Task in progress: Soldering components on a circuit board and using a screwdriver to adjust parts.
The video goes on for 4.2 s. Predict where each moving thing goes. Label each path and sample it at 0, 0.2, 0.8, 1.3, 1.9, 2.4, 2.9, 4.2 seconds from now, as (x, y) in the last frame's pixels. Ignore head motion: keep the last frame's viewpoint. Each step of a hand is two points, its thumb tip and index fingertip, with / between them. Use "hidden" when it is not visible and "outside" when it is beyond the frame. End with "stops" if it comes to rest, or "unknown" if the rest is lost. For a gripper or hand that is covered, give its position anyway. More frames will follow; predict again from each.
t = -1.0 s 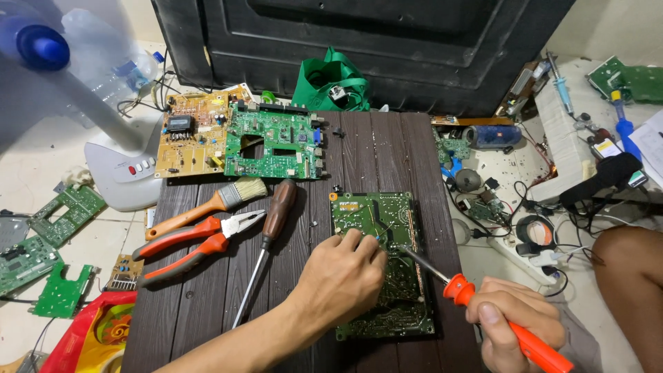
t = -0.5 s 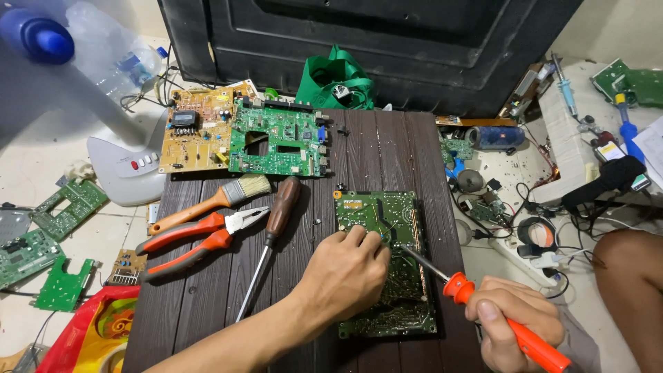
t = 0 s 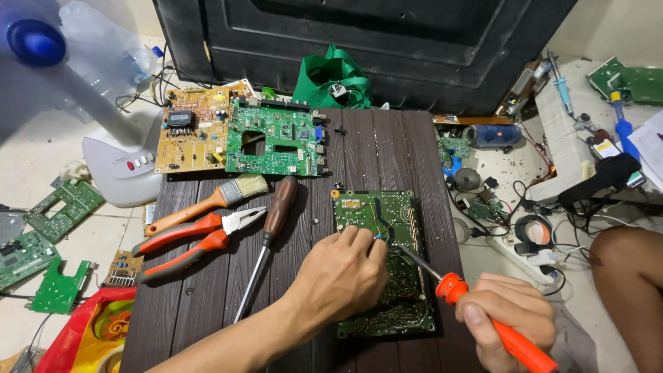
orange-handled soldering iron: (477, 310) (470, 310) (465, 309) (466, 309) (459, 310) (457, 311) (457, 310) (528, 342)
small blue metal-tipped tool: (378, 237) (379, 237) (377, 236) (376, 238) (376, 237) (377, 237) (378, 237) (325, 243)
left hand: (382, 257)/(370, 259) (377, 257)/(368, 256) (371, 258)/(364, 260) (368, 254)/(363, 259) (365, 254)/(362, 262) (366, 250)/(363, 259) (367, 252)/(364, 259) (332, 248)/(323, 244)
right hand: (469, 302)/(465, 322) (457, 307)/(459, 321) (450, 310)/(451, 318) (451, 309)/(452, 317) (445, 312)/(446, 317) (444, 311)/(445, 319) (442, 311)/(445, 318) (538, 347)/(518, 350)

